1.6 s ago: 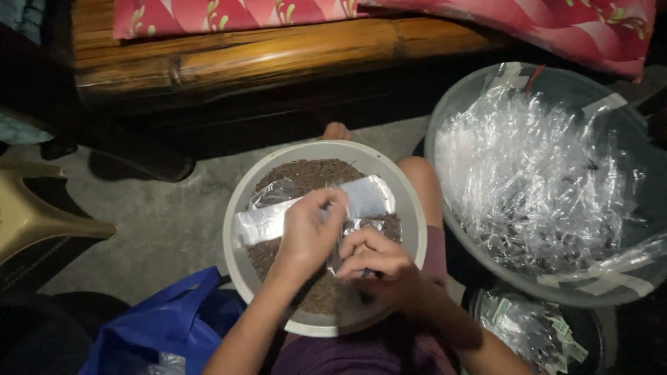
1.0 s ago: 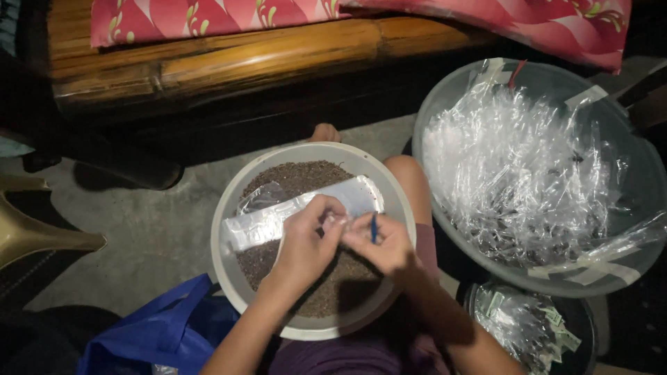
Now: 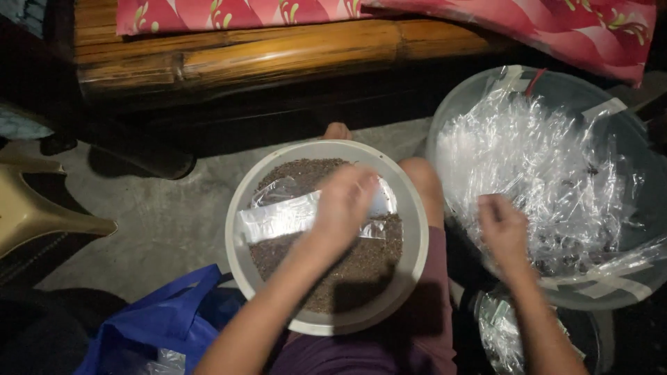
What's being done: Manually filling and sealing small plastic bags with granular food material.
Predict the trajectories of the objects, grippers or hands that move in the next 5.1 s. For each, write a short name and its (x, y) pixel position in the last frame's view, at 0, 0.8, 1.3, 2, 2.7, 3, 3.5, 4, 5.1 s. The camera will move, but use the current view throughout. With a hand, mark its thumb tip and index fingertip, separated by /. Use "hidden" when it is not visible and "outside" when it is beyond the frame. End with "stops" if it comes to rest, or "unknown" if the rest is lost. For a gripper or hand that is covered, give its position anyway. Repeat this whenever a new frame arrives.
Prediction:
small blue plastic spoon: hidden hidden (374, 218) (372, 238) (387, 215) (393, 206) (400, 240) (394, 246) hidden
narrow clear plastic bag: hidden (375, 219) (344, 269) (371, 219) (352, 232) (368, 229) (363, 247) (361, 218) hidden
left hand: (373, 182)/(379, 176) (365, 225)/(372, 212) (358, 259)/(346, 247) (390, 216)/(370, 192) (347, 230)/(362, 213) (364, 216)/(374, 219) (365, 242)/(362, 235) (359, 195)/(354, 199) (342, 193)/(329, 169)
right hand: (483, 207)/(480, 202) (350, 224)/(344, 220) (379, 199)/(372, 213) (378, 245)/(363, 209) (359, 251)/(365, 211) (374, 200)/(384, 204) (372, 239)/(371, 250) (368, 231)/(364, 217) (450, 205)/(456, 202)

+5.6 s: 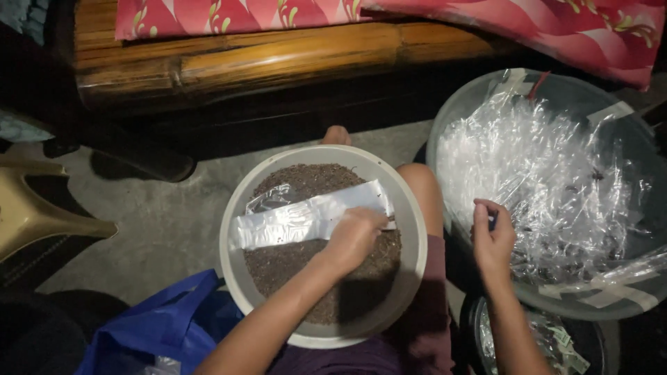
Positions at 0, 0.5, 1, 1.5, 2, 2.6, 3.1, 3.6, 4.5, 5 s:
small blue plastic spoon: (492, 222) (466, 244) (436, 242) (365, 225) (351, 252) (362, 242) (372, 233) hidden hidden hidden
narrow clear plastic bag: hidden hidden (380, 231) (331, 282) (354, 234) (345, 263) (334, 298) (378, 251) (395, 237) (343, 259)
left hand: (379, 231)/(386, 225) (391, 232)/(391, 233) (379, 225)/(375, 222) (338, 276)/(329, 261) (357, 222)/(360, 214) (361, 251)/(365, 243) (355, 278)/(338, 269) (376, 245)/(359, 220) (384, 246)/(399, 234) (347, 225)/(352, 210)
right hand: (479, 209)/(477, 204) (485, 222)/(467, 226) (443, 235)/(437, 221) (356, 244)/(350, 243) (353, 242)/(352, 247) (357, 243)/(348, 236) (378, 219)/(370, 232) (400, 232)/(396, 234) (408, 228)/(406, 231) (354, 306)/(350, 300)

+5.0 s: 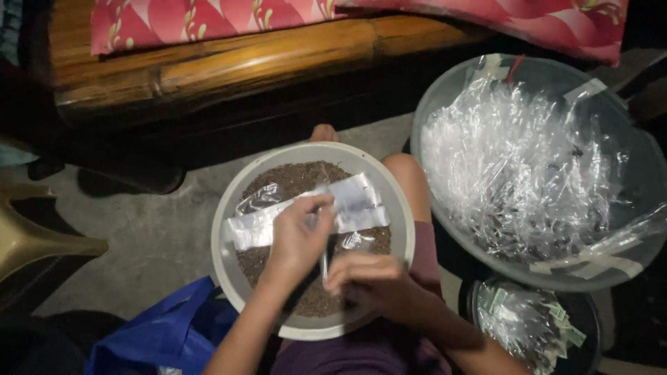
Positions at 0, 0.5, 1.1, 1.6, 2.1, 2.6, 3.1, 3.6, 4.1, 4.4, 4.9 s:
small blue plastic spoon: hidden (379, 214) hidden hidden hidden (498, 234) (444, 243) (397, 242) (355, 241) (370, 240) (361, 262)
white basin of brown granules: (314, 241) (314, 241) (314, 241) (313, 253) (326, 249) (309, 253) stops
narrow clear plastic bag: (326, 250) (356, 232) (333, 232) hidden hidden hidden hidden hidden hidden hidden hidden
narrow clear plastic bag: hidden hidden hidden hidden hidden hidden (379, 238) (352, 256) (319, 278) (344, 293) (349, 246)
left hand: (327, 218)/(331, 203) (352, 235)/(356, 231) (290, 197)/(294, 207) (236, 195)/(210, 183) (254, 193)/(240, 180) (391, 234)/(391, 234) (374, 228)/(377, 224) (338, 249)/(342, 238) (316, 267)/(281, 259) (364, 294)/(348, 264) (345, 244)/(330, 225)
right hand: (339, 293)/(335, 288) (359, 219)/(371, 214) (376, 251)/(374, 251) (524, 200)/(526, 202) (485, 198)/(482, 199) (525, 212)/(487, 215) (451, 235)/(442, 234) (337, 251)/(326, 237) (353, 243)/(347, 250) (374, 233)/(365, 244) (338, 265)/(330, 232)

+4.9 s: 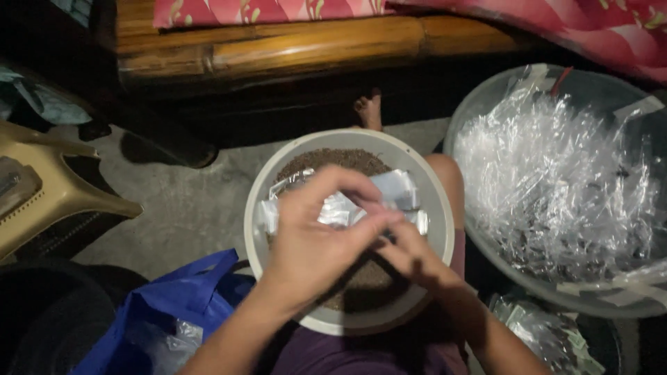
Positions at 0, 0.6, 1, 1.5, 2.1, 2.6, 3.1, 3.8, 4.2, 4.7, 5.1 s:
small blue plastic spoon: (396, 245) (383, 271) (400, 201) (421, 224) hidden hidden hidden (406, 218) (400, 243) (393, 271) (412, 248)
narrow clear plastic bag: (388, 227) (356, 232) (381, 233) (380, 224) (364, 175) (523, 234) hidden hidden hidden hidden hidden
narrow clear plastic bag: hidden hidden hidden hidden hidden (410, 214) (375, 211) (387, 262) (391, 233) (361, 229) (388, 237)
left hand: (392, 220)/(381, 199) (350, 188)/(358, 193) (382, 229)/(387, 228) (375, 227)/(371, 218) (334, 135)/(334, 135) (404, 224)/(408, 217) (372, 215)/(362, 200) (390, 254)/(377, 226) (397, 228)/(385, 206) (348, 189)/(354, 188) (392, 238)/(396, 235)
right hand: (369, 247)/(364, 215) (374, 265)/(356, 264) (392, 200)/(392, 209) (392, 230)/(385, 233) (415, 248)/(414, 252) (545, 204)/(531, 206) (362, 222)/(357, 219) (421, 208)/(406, 214) (377, 252)/(363, 218) (381, 260)/(372, 248) (400, 204)/(396, 205)

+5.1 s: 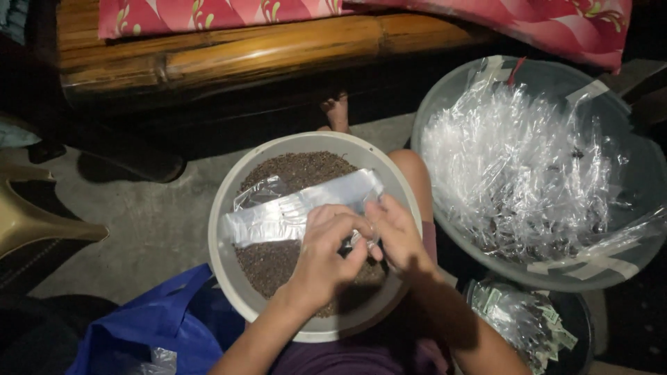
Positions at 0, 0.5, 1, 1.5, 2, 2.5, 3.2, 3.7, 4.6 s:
small blue plastic spoon: (384, 248) (403, 221) (388, 254) (500, 212) (445, 216) (369, 220) (367, 250) (366, 277) (398, 215)
narrow clear plastic bag: (362, 239) (365, 232) (325, 203) hidden hidden hidden hidden hidden hidden
narrow clear plastic bag: hidden hidden hidden (331, 233) (367, 221) (338, 277) (365, 231) (336, 238) (372, 233)
left hand: (365, 240)/(368, 236) (360, 237)/(354, 226) (288, 153)/(290, 154) (393, 234)/(395, 232) (355, 229)/(355, 219) (347, 275)/(335, 263) (369, 230)/(364, 211) (325, 194)/(332, 191) (367, 237)/(366, 233)
right hand: (372, 205)/(368, 206) (375, 236)/(387, 248) (372, 247)/(383, 241) (490, 208)/(488, 207) (349, 236)/(344, 228) (374, 201)/(365, 217) (373, 246)/(350, 225) (370, 253)/(348, 267) (378, 218)/(387, 220)

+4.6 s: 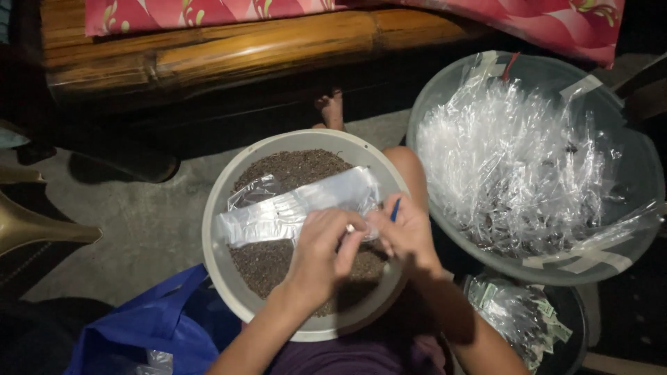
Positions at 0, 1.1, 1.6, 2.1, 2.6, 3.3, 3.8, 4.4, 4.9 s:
small blue plastic spoon: (395, 211) (406, 228) (436, 240) (486, 211) (338, 250) (385, 206) hidden hidden (403, 217)
narrow clear plastic bag: (369, 230) (370, 236) (397, 223) hidden hidden hidden hidden hidden hidden
narrow clear plastic bag: hidden hidden (354, 227) (315, 247) (340, 232) (366, 230) (371, 222) (363, 229) (362, 222)
left hand: (363, 235)/(363, 231) (377, 250)/(371, 233) (330, 151)/(332, 156) (380, 228)/(385, 221) (317, 234)/(289, 218) (367, 234)/(348, 212) (364, 241)/(363, 232) (351, 233)/(366, 229) (354, 232)/(350, 224)
right hand: (375, 215)/(383, 216) (382, 223)/(382, 221) (413, 228)/(413, 227) (498, 193)/(477, 201) (341, 240)/(335, 238) (392, 208)/(381, 212) (407, 197)/(395, 201) (372, 209)/(364, 203) (377, 231)/(366, 226)

